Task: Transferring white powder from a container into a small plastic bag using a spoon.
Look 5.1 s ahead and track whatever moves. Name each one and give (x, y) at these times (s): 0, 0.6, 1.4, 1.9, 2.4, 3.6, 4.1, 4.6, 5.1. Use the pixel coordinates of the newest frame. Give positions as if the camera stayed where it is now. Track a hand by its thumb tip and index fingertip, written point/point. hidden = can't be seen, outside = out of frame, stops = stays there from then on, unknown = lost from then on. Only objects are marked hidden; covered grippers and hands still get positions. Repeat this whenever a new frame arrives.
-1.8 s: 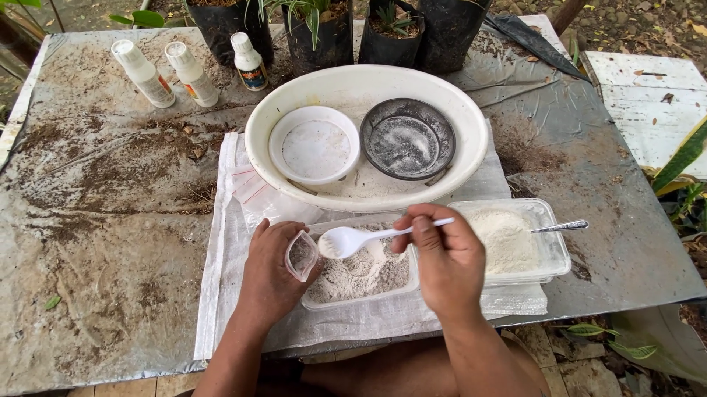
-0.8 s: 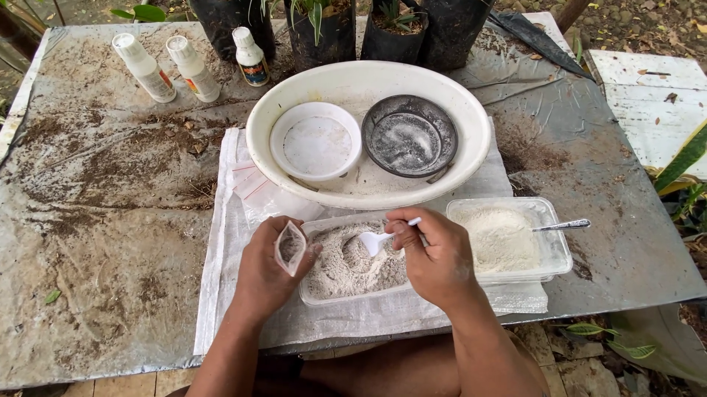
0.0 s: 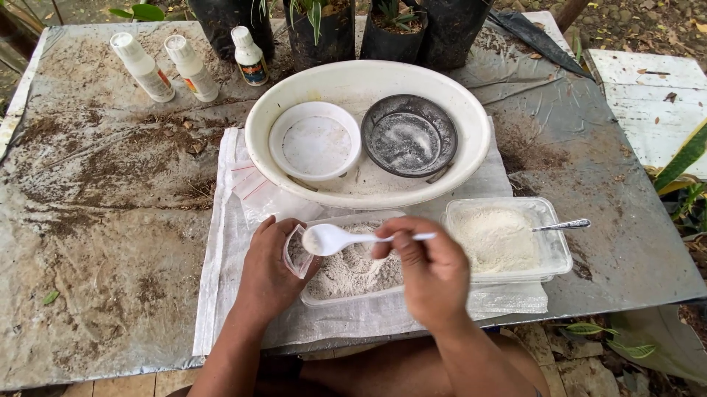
white plastic spoon: (360, 238) (388, 236) (357, 238) (388, 233) (390, 234) (389, 233) (331, 247) (389, 235) (369, 241)
small clear zip bag: (297, 253) (299, 249) (299, 251) (300, 248) (300, 248) (303, 248) (303, 249) (277, 243) (294, 247)
left hand: (323, 257)/(304, 228) (318, 251)/(298, 228) (324, 261)/(301, 224) (320, 251)/(300, 227) (319, 251)/(299, 228) (320, 253)/(300, 225) (325, 258)/(302, 224) (311, 245)/(287, 227) (318, 253)/(296, 223)
right hand: (397, 233)/(380, 229) (406, 224)/(395, 221) (388, 241)/(376, 234) (405, 224)/(393, 221) (407, 219)/(396, 216) (409, 216)/(396, 214) (354, 261)/(343, 251) (409, 231)/(397, 227) (383, 241)/(367, 239)

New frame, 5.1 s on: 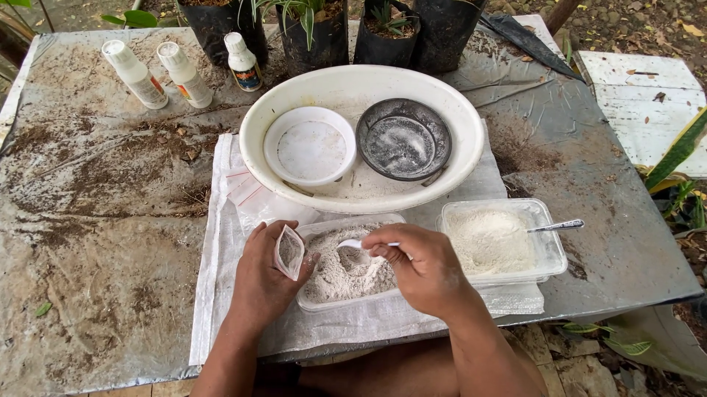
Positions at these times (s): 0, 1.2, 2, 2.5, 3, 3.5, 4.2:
white plastic spoon: (365, 245) (369, 238) (375, 244) (372, 254) (365, 259) (361, 257) (363, 243)
right hand: (379, 245)/(363, 243) (388, 235)/(375, 234) (378, 246)/(368, 243) (368, 248)/(366, 249) (359, 248)/(359, 248) (362, 243)/(358, 241) (371, 237)/(371, 233)

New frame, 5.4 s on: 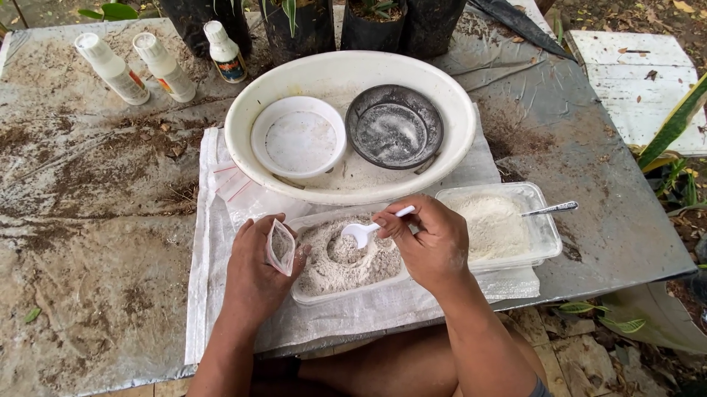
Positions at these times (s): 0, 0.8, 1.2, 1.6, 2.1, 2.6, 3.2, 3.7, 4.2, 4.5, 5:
white plastic spoon: (373, 227) (327, 244) (365, 235) (376, 226) (384, 220) (341, 237) (372, 227) (316, 244) (374, 229) (366, 233) (373, 228)
small clear zip bag: (281, 247) (286, 251) (284, 248) (284, 250) (283, 249) (286, 249) (286, 249) (291, 250) (257, 247) (280, 248) (283, 250)
left hand: (306, 249)/(280, 220) (313, 255)/(287, 219) (311, 255)/(285, 219) (308, 257)/(284, 221) (306, 251)/(282, 224) (309, 253)/(282, 223) (311, 256)/(287, 219) (314, 260)/(294, 221) (290, 244)/(266, 222) (307, 250)/(287, 224) (307, 259)/(286, 224)
right hand: (378, 213)/(387, 215) (342, 259)/(353, 246) (374, 226)/(379, 218) (384, 219)/(389, 212) (397, 201)/(402, 202) (357, 244)/(358, 239) (381, 221)/(383, 215) (325, 265)/(327, 252) (391, 225)/(388, 224) (373, 227)/(373, 225) (381, 218)/(383, 215)

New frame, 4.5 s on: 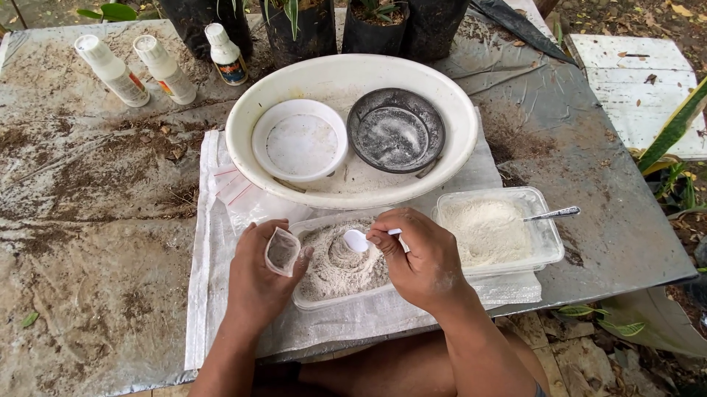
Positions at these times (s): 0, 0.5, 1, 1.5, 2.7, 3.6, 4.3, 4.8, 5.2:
white plastic spoon: (369, 238) (376, 233) (321, 251) (369, 234) (365, 240) (383, 228) (387, 232) (373, 236) (388, 227)
right hand: (376, 232)/(377, 230) (384, 223)/(386, 220) (333, 264)/(336, 257) (376, 226)/(375, 231) (374, 227)/(373, 233) (394, 218)/(395, 216) (407, 220)/(400, 228) (377, 227)/(376, 234) (409, 208)/(401, 218)

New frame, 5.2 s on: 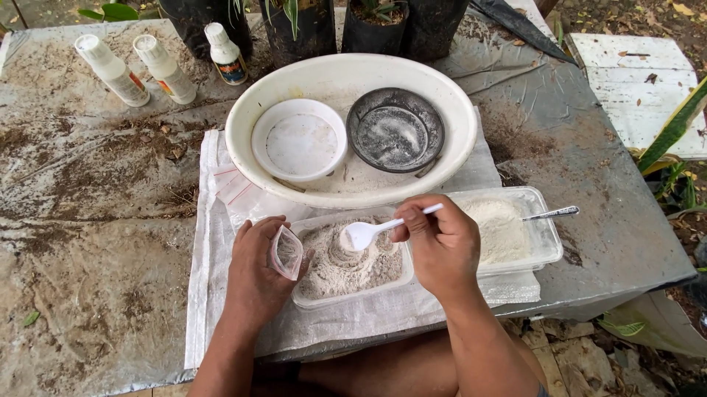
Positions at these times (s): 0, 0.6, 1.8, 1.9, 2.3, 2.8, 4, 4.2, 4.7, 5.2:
white plastic spoon: (387, 226) (376, 233) (326, 250) (373, 239) (382, 230) (384, 227) (377, 232) (378, 227) (371, 230) (363, 234)
right hand: (407, 207)/(400, 217) (392, 221)/(387, 228) (349, 265)/(345, 262) (395, 241)/(388, 240) (395, 222)/(387, 228) (404, 206)/(398, 216) (390, 216)/(386, 225) (411, 204)/(399, 216) (392, 223)/(383, 222) (374, 231)/(369, 237)

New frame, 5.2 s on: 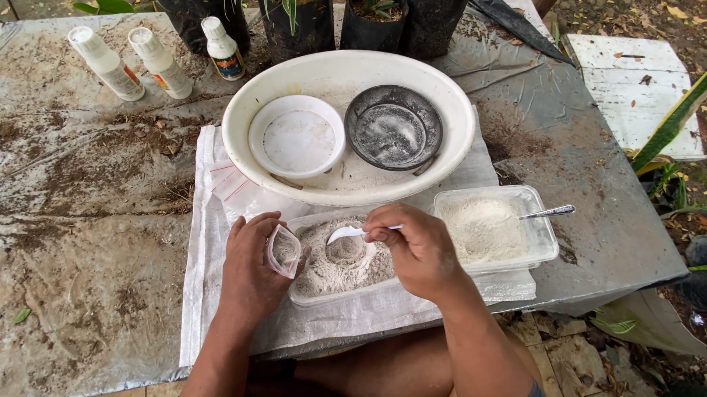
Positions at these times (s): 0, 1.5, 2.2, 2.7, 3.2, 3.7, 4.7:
white plastic spoon: (361, 232) (368, 244) (353, 252) (354, 251) (350, 244) (355, 232) (370, 228)
right hand: (372, 229)/(367, 235) (360, 232)/(365, 244) (344, 242)/(353, 248) (353, 241)/(348, 237) (356, 231)/(349, 233) (360, 219)/(357, 223) (372, 221)/(373, 216)

